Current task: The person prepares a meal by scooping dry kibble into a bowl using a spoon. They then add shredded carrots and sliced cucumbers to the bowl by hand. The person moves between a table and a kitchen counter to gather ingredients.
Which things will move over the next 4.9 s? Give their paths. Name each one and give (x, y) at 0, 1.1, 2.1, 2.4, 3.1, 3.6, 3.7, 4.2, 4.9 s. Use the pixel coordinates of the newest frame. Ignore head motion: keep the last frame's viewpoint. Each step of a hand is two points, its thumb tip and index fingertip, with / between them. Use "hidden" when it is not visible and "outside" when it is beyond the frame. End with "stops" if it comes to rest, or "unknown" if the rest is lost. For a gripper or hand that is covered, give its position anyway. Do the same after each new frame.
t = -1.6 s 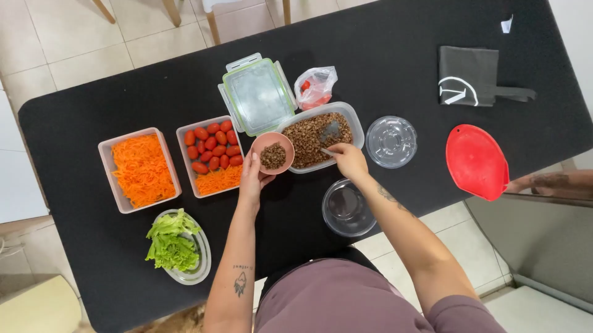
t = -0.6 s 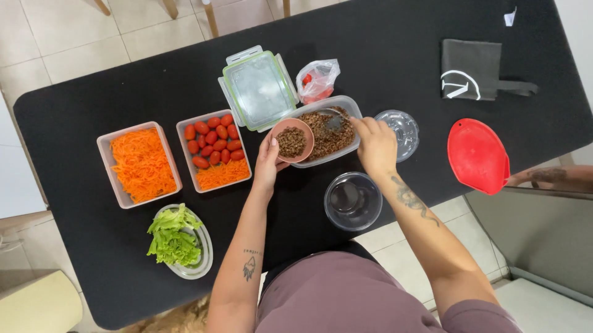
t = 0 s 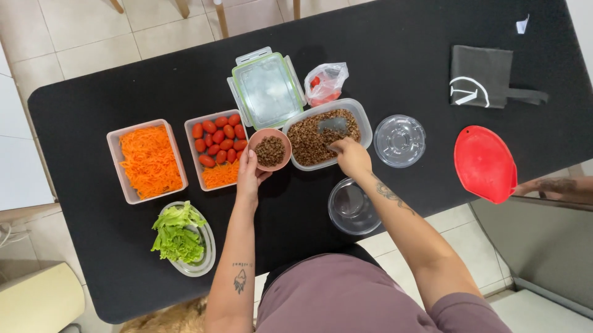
small pink bowl: (270, 150) (309, 141) (288, 141) (277, 138) (306, 138) (287, 146) (283, 150) (274, 150) (309, 139)
metal spoon: (331, 146) (328, 135) (332, 148) (334, 148) (323, 132) (351, 124) (350, 129) (326, 151) (329, 137)
left hand: (251, 148)/(252, 144) (291, 137)/(287, 132) (271, 140)/(270, 136) (261, 138)/(259, 133) (287, 136)/(284, 130) (269, 145)/(270, 139) (266, 149)/(266, 143) (257, 150)/(256, 144) (290, 137)/(287, 132)
right hand: (341, 152)/(331, 145) (358, 155)/(343, 140) (340, 153)/(333, 148) (345, 152)/(338, 146) (353, 157)/(338, 138) (373, 139)/(362, 130) (368, 141)/(356, 133) (338, 155)/(331, 148) (353, 152)/(337, 140)

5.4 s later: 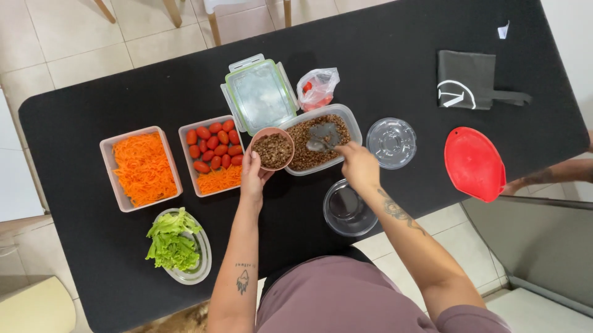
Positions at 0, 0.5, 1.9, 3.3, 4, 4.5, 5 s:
small pink bowl: (272, 149) (267, 153) (300, 140) (262, 153) (296, 149) (292, 149) (258, 153)
metal spoon: (327, 148) (339, 133) (325, 137) (320, 155) (310, 142) (308, 154) (327, 136)
left hand: (256, 149)/(255, 143) (250, 157)/(249, 148) (282, 138)/(278, 134) (243, 153)/(242, 147) (277, 146)/(277, 140) (272, 146)/(273, 140) (239, 153)/(238, 147)
right hand: (347, 156)/(336, 151) (353, 149)/(348, 142) (344, 151)/(333, 140) (331, 159)/(324, 153) (338, 159)/(323, 148) (343, 165)/(323, 156) (344, 146)/(334, 138)

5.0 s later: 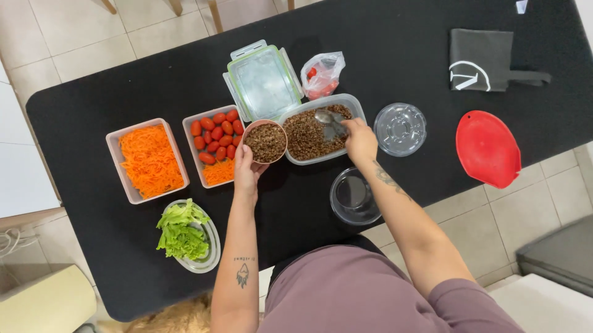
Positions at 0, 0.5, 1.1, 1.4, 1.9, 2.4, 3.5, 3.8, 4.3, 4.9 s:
small pink bowl: (265, 142) (268, 147) (304, 137) (309, 141) (316, 141) (329, 133) (334, 120) (364, 130) (377, 130) (372, 132)
metal spoon: (335, 122) (331, 140) (323, 127) (338, 122) (339, 125) hidden hidden (342, 124) stops
clear round plastic bowl: (357, 196) (357, 196) (357, 196) (357, 196) (357, 196) (357, 196) (357, 196) (357, 196) (354, 189) (333, 191)
left hand: (246, 142)/(245, 136) (250, 144)/(247, 139) (283, 137)/(283, 130) (290, 141)/(288, 135) (300, 147)/(294, 142) (309, 135)/(303, 131) (286, 158)/(296, 172) (306, 187)/(303, 186) (327, 199)/(322, 202) (308, 203)/(304, 207)
right hand: (353, 133)/(343, 125) (341, 144)/(335, 138) (353, 141)/(338, 135) (366, 140)/(357, 129) (368, 130)/(362, 122) (355, 123)/(340, 124) (358, 118)/(345, 119) (386, 132)/(373, 135) (398, 132)/(386, 133) (392, 129)/(376, 128)

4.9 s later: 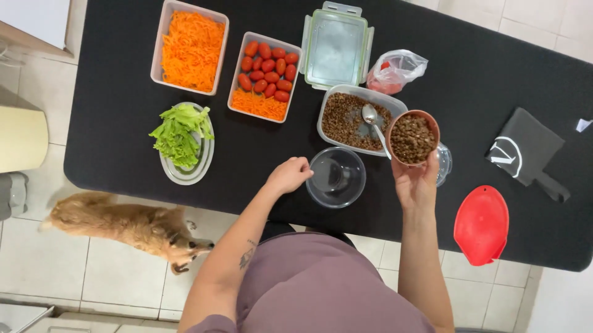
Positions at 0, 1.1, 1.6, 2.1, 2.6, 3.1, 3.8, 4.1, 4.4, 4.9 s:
small pink bowl: (413, 138) (387, 158) (405, 166) (444, 161) (457, 169) (452, 174) (403, 178) (369, 185) (380, 180) (396, 168)
clear round plastic bowl: (335, 178) (305, 156) (312, 161) (356, 196) (374, 187) (374, 187) (352, 183) (353, 183) (348, 184) (345, 181)
left hand: (310, 172)/(304, 174) (265, 153)/(257, 145) (275, 163)/(270, 149) (339, 202)/(329, 186) (360, 200)/(349, 189) (349, 203)/(339, 199) (332, 198)/(324, 190) (333, 198)/(325, 191) (329, 200)/(321, 192) (324, 197)/(316, 188)
right hand: (435, 143)/(419, 137) (417, 174)/(393, 160) (433, 183)/(409, 171) (471, 174)/(461, 159) (482, 179)/(475, 172) (474, 182)/(468, 176) (425, 184)/(422, 175) (373, 202)/(375, 183) (384, 201)/(396, 178) (422, 174)/(416, 164)

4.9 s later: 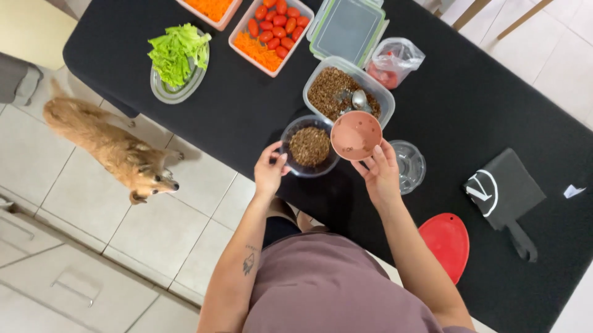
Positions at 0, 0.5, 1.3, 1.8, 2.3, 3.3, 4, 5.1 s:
small pink bowl: (356, 135) (352, 140) (299, 78) (347, 86) (350, 74) (349, 72) (343, 70) (234, 102)
metal spoon: (361, 105) (361, 105) (362, 107) (343, 102) (362, 99) (352, 109) (359, 125) (360, 117)
left hand: (284, 154)/(280, 144) (308, 141)/(302, 129) (283, 52)/(303, 70) (357, 53)/(356, 82) (364, 51)/(367, 56) (360, 63)/(363, 51) (353, 59)/(351, 49) (213, 78)/(235, 91)
right hand: (377, 147)/(376, 139) (379, 148)/(371, 139) (368, 127)/(368, 123) (366, 111)/(357, 102) (374, 116)/(372, 106) (353, 126)/(359, 112) (360, 141)/(366, 130) (377, 118)/(385, 123)

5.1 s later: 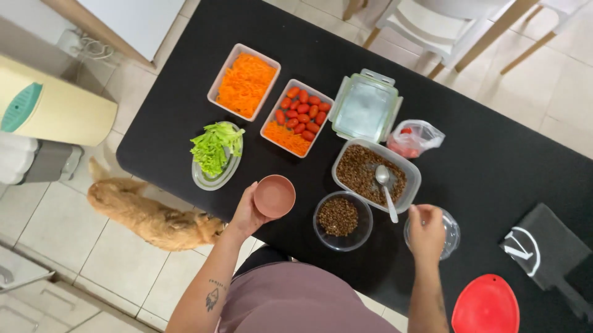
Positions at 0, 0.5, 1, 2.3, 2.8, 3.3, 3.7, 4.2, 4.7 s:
small pink bowl: (274, 196) (255, 179) (246, 170) (145, 120) (175, 119) (239, 96) (267, 98) (260, 99) (240, 94)
handful of shredded carrot: hidden hidden hidden (289, 136) (286, 134) (288, 133) (295, 120) (253, 91) (228, 84)
left hand: (256, 180)/(274, 185) (243, 158)/(256, 169) (236, 146)/(248, 163) (130, 97)/(150, 109) (165, 92)/(183, 106) (223, 72)/(238, 88) (255, 76)/(265, 85) (250, 75)/(263, 86) (225, 72)/(242, 85)

